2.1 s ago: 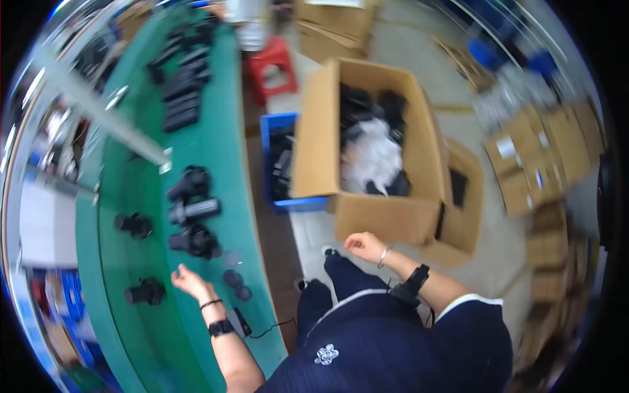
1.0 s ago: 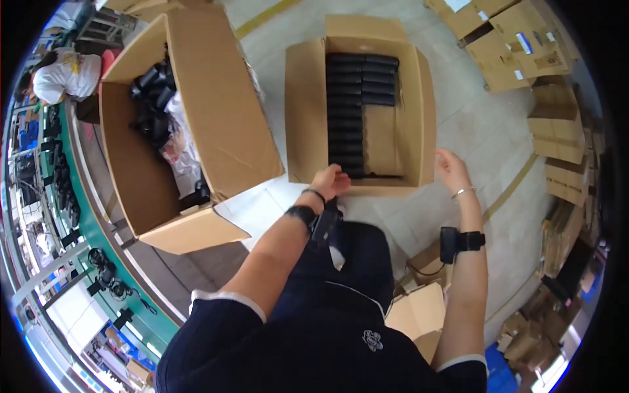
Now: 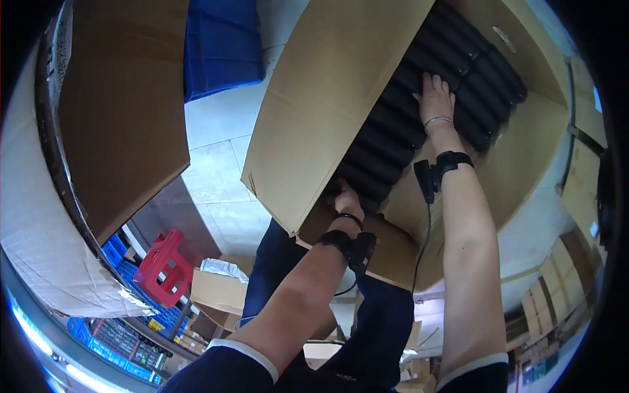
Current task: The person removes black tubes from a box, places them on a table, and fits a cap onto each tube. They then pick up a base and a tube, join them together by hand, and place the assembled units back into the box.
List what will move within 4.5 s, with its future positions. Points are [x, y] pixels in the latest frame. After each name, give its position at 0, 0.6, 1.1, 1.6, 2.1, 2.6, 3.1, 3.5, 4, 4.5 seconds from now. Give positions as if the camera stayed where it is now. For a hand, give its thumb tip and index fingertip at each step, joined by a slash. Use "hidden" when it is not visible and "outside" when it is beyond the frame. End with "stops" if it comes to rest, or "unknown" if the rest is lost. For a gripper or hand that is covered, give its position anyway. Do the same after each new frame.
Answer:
bunch of black tubes: [383, 147] [389, 149] [393, 146] [400, 146] [408, 162] [393, 305] outside [102, 335] [74, 295] [79, 283]
left hand: [338, 182]/[336, 196] [357, 177]/[346, 176] [378, 166]/[370, 158] [382, 160]/[386, 156] [390, 154]/[395, 149] [358, 328]/[383, 294] outside [99, 343]/[101, 334] [78, 305]/[76, 297] [83, 293]/[82, 286]
right hand: [419, 93]/[425, 73] [411, 145]/[417, 100] [410, 145]/[423, 103] [428, 144]/[417, 115] [442, 162]/[428, 159] [434, 338]/[422, 288] outside [82, 334]/[92, 327] [59, 293]/[66, 290] [67, 279]/[72, 278]

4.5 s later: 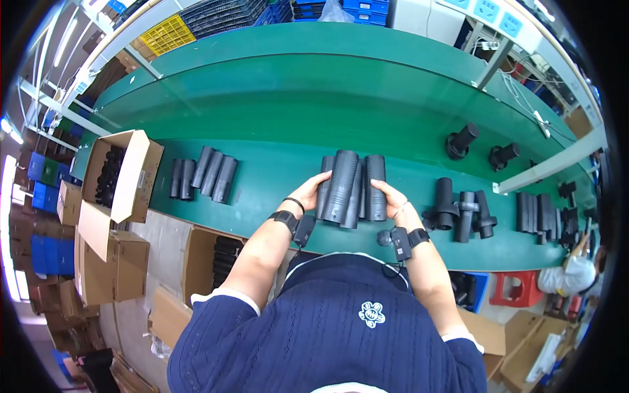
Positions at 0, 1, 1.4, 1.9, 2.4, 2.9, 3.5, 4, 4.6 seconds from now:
black tube: hidden [264, 152] [242, 154] [223, 135] [198, 144] [363, 113] [352, 109] stops
black tube: hidden [289, 167] [289, 167] [289, 167] [289, 167] [310, 188] [289, 181] [279, 170] [380, 121]
black tube: hidden [319, 193] [319, 193] [319, 193] [319, 193] [319, 193] [319, 193] [319, 193] [343, 195]
left hand: [330, 171]/[340, 177] [302, 194]/[298, 169] [303, 196]/[298, 175] [261, 176]/[269, 163] [254, 160]/[269, 154] [319, 176]/[299, 167] [301, 198]/[300, 176] [295, 179]/[296, 167] [352, 182]/[331, 159]
right hand: [372, 180]/[364, 182] [337, 170]/[334, 166] [302, 180]/[296, 174] [285, 196]/[281, 166] [303, 187]/[294, 155] [393, 134]/[407, 128] [360, 140]/[360, 133] [298, 174]/[295, 159] [383, 141]/[394, 124]

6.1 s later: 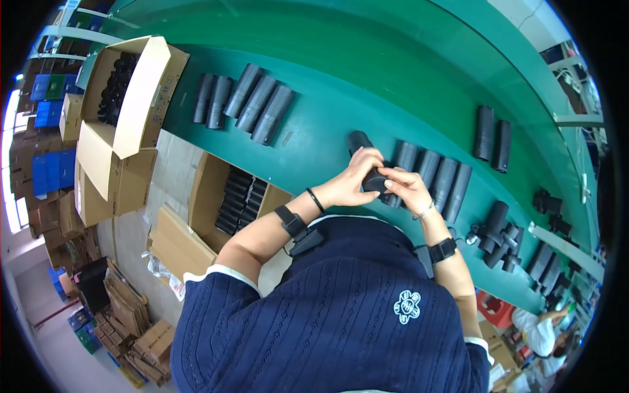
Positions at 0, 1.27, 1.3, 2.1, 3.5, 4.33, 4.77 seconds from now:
black tube: [367, 162] [365, 130] [364, 133] [376, 135] [503, 121] stops
black tube: [402, 165] [402, 165] [402, 165] [402, 165] [400, 157] [404, 130] [449, 98]
left hand: [377, 193]/[381, 166] [362, 121]/[368, 106] [358, 118]/[366, 104] [389, 150]/[393, 117] [387, 182]/[395, 149] [371, 122]/[391, 114] [397, 135]/[396, 135]
right hand: [386, 184]/[378, 172] [375, 137]/[379, 115] [372, 145]/[379, 113] [376, 162]/[394, 123] [423, 139]/[416, 135] [401, 169]/[409, 134] [440, 124]/[461, 108]

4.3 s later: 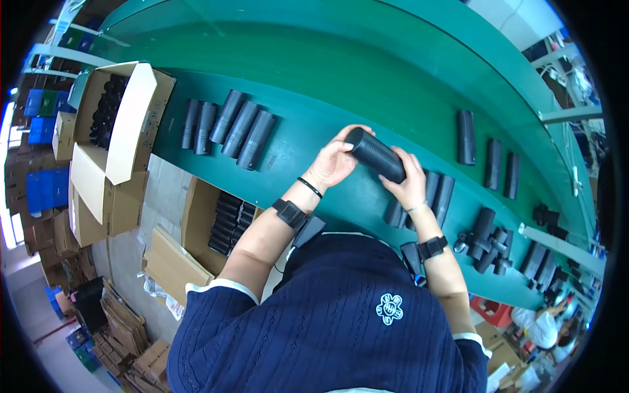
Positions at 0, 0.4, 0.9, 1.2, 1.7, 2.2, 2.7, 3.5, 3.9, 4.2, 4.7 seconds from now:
black tube: [375, 155] [427, 112] [451, 120] stops
black tube: [397, 208] [397, 208] [407, 188] [394, 196] [378, 197] [376, 186] [372, 183] [448, 110] stops
black tube: [429, 193] [429, 193] [429, 193] [429, 193] [429, 193] [429, 193] [429, 193] [429, 193] [415, 210] [406, 195] [381, 193]
left hand: [349, 144]/[369, 134] [378, 152]/[378, 151] [395, 201]/[402, 166] [384, 212]/[393, 181] [371, 192]/[376, 172] [374, 184]/[375, 164] [377, 196]/[374, 163] [351, 163]/[354, 164] [394, 178]/[384, 168] [384, 204]/[393, 173] [379, 199]/[381, 172]
right hand: [383, 185]/[389, 150] [421, 137]/[442, 119] [418, 167]/[412, 160] [399, 189]/[391, 177] [392, 187]/[382, 176] [380, 177]/[375, 162] [372, 194]/[377, 163] [439, 132]/[450, 125] [388, 201]/[406, 172] [405, 190]/[400, 174] [389, 189]/[384, 174]

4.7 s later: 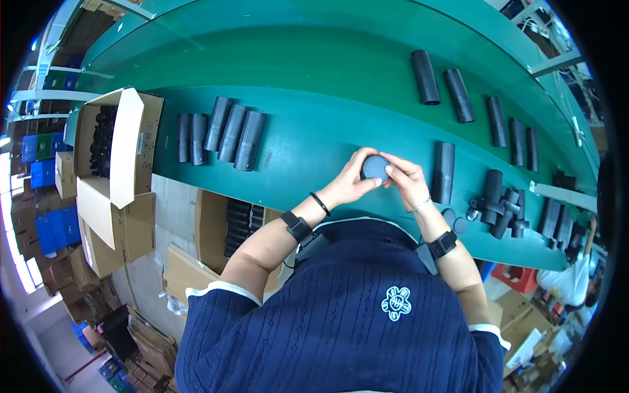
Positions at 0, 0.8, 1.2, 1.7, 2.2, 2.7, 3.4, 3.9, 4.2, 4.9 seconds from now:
black tube: [374, 169] [361, 158] [404, 58] [424, 89] stops
black tube: [443, 173] [443, 173] [443, 173] [431, 172] [392, 175] [377, 159] [359, 140] [381, 55] [383, 76] [383, 76]
black tube with ring base: [490, 197] [490, 197] [490, 197] [490, 197] [490, 197] [490, 197] [490, 197] [490, 197] [490, 197] [402, 161]
left hand: [379, 180]/[377, 152] [334, 132]/[358, 135] [321, 145]/[337, 146] [369, 155]/[375, 152] [392, 193]/[393, 154] [374, 167]/[374, 145] [330, 126]/[342, 120] [290, 163]/[298, 159] [302, 160]/[309, 158] [415, 183]/[419, 165]
right hand: [387, 168]/[380, 153] [381, 183]/[375, 141] [386, 88]/[392, 67] [419, 177]/[437, 150] [402, 171]/[393, 156] [391, 168]/[385, 149] [365, 167]/[366, 130] [363, 78]/[370, 59] [483, 184]/[484, 173] [439, 209]/[451, 199]

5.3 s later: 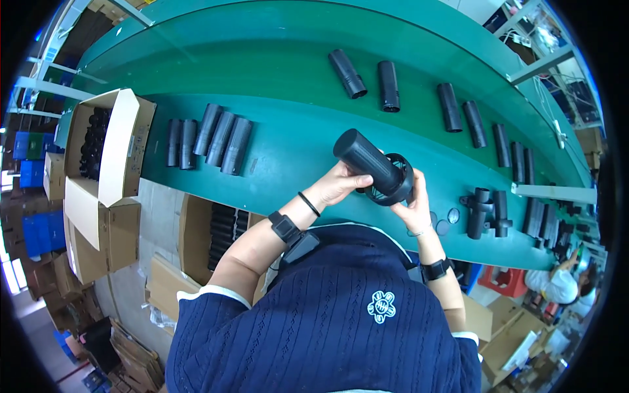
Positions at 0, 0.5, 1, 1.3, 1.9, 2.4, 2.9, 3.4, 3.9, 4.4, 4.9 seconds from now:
black tube with ring base: [374, 168] [362, 167] [363, 171] [362, 170] [368, 171] [367, 170] [369, 160] [368, 158] [366, 167] [364, 156] [369, 171]
left hand: [372, 173]/[378, 151] [360, 155]/[358, 169] [355, 161]/[358, 172] [353, 159]/[357, 169] [369, 148]/[365, 157] [372, 150]/[367, 158] [360, 145]/[361, 157] [343, 146]/[344, 156] [352, 155]/[360, 163] [357, 151]/[354, 154] [362, 141]/[366, 156]
right hand: [389, 202]/[403, 169] [370, 188]/[376, 163] [365, 194]/[371, 166] [368, 192]/[369, 164] [368, 189]/[362, 166] [371, 188]/[354, 171] [367, 173]/[374, 153] [381, 154]/[378, 157] [361, 187]/[372, 162] [372, 187]/[382, 161] [372, 184]/[371, 159]

